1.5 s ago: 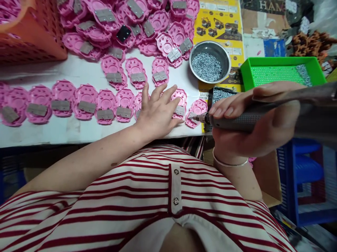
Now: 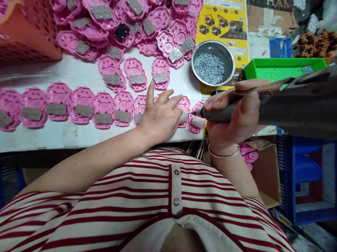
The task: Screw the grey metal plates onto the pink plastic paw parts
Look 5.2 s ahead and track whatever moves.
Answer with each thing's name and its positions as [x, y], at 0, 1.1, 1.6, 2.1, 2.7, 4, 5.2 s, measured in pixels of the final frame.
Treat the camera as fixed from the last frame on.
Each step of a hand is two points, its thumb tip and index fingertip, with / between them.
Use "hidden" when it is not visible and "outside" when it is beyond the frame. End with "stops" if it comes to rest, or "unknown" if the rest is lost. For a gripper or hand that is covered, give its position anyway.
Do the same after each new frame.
grey electric screwdriver: [274, 109] [272, 104] [270, 94] [276, 88] [291, 106] [302, 112] [326, 126]
right hand: [245, 93]/[236, 84] [243, 89]/[229, 83] [239, 84]/[221, 88] [240, 83]/[227, 79] [265, 91]/[248, 84] [288, 96]/[266, 83] [305, 108]/[291, 98]

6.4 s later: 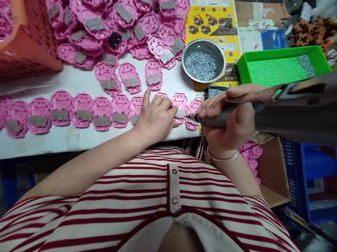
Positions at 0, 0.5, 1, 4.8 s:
grey electric screwdriver: [271, 112] [265, 103] [260, 95] [267, 94]

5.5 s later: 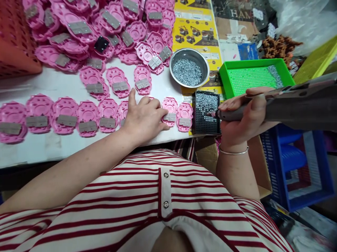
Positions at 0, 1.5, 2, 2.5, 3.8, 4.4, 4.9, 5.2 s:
grey electric screwdriver: [282, 109] [235, 101] [232, 88] [229, 79] [237, 75] [288, 137] [284, 135] [280, 136]
pink paw part with metal plate: [170, 112] [170, 112] [170, 112] [170, 112] [170, 112] [180, 108] [175, 103] [169, 102]
left hand: [168, 122]/[167, 116] [171, 122]/[171, 113] [171, 121]/[170, 112] [171, 122]/[171, 110] [171, 122]/[169, 113] [186, 127]/[191, 114] [185, 119]/[183, 116] [179, 118]/[177, 113]
right hand: [252, 96]/[246, 91] [206, 98]/[197, 88] unknown

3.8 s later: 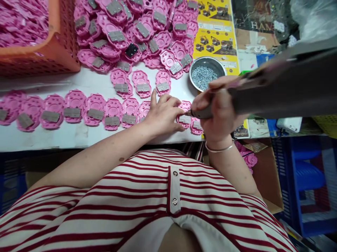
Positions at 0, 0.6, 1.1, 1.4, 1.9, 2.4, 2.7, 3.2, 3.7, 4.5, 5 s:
grey electric screwdriver: [263, 90] [310, 150] [305, 148] [301, 149] [286, 149] [281, 153] [298, 148] [304, 137] [299, 131] [288, 141] [283, 133]
pink paw part with metal plate: [197, 124] [197, 124] [200, 116] [197, 116] hidden hidden hidden hidden hidden hidden hidden
pink paw part with metal plate: [185, 115] [194, 113] [189, 108] [185, 107] [164, 8] [164, 8] [164, 8] [164, 8] [164, 8] hidden hidden
pink paw part with metal plate: hidden [171, 112] [171, 112] [171, 112] [171, 112] [168, 113] [177, 117] [196, 118] stops
pink paw part with metal plate: [145, 113] [145, 113] [145, 113] [145, 113] [145, 113] [145, 112] [155, 113] [176, 112] stops
left hand: [184, 125]/[182, 117] [198, 132]/[204, 120] [198, 124]/[196, 121] [193, 122]/[190, 117] [166, 107]/[168, 99] [164, 124]/[168, 115] [172, 126]/[176, 120] [192, 128]/[196, 121] [192, 128]/[196, 121] [191, 121]/[190, 120] [189, 121]/[190, 119]
right hand: [228, 92]/[215, 81] [330, 146]/[307, 130] [334, 147]/[314, 129] outside/[323, 129] [332, 149]/[304, 134] [323, 147]/[297, 136] [320, 139]/[304, 126] [285, 128]/[274, 111] [279, 121]/[270, 109] [287, 126]/[259, 126] [274, 122]/[257, 112]

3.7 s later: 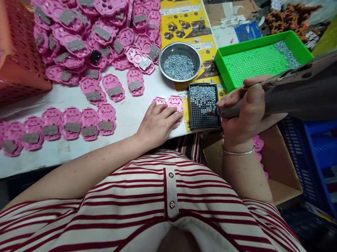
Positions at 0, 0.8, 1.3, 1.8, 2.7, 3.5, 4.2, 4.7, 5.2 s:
grey electric screwdriver: [279, 94] [255, 108] [249, 100] [245, 85] [240, 67] [283, 97] [251, 102] [245, 93] [245, 73]
left hand: [177, 121]/[181, 112] [175, 114]/[175, 113] [173, 113]/[175, 111] [174, 114]/[175, 112] [173, 113]/[174, 114] [173, 114]/[173, 116] [175, 121]/[176, 114] [174, 120]/[179, 111] [175, 120]/[176, 116]
right hand: [253, 88]/[243, 77] [247, 88]/[224, 99] [233, 88]/[220, 82] [214, 80]/[209, 71] [195, 73]/[189, 81] [257, 92]/[248, 77] [228, 105]/[216, 83] [209, 96]/[198, 84] [192, 95]/[186, 90]

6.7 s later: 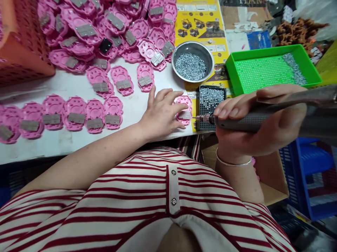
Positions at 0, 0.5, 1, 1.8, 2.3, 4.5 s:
grey electric screwdriver: [276, 119] [273, 121] [265, 111] [255, 99] hidden hidden
left hand: [185, 123]/[187, 110] [188, 121]/[190, 121] [188, 123]/[187, 122] [184, 121]/[183, 124] [184, 121]/[183, 123] [185, 123]/[184, 113]
right hand: [285, 111]/[270, 96] [307, 101]/[281, 101] unknown

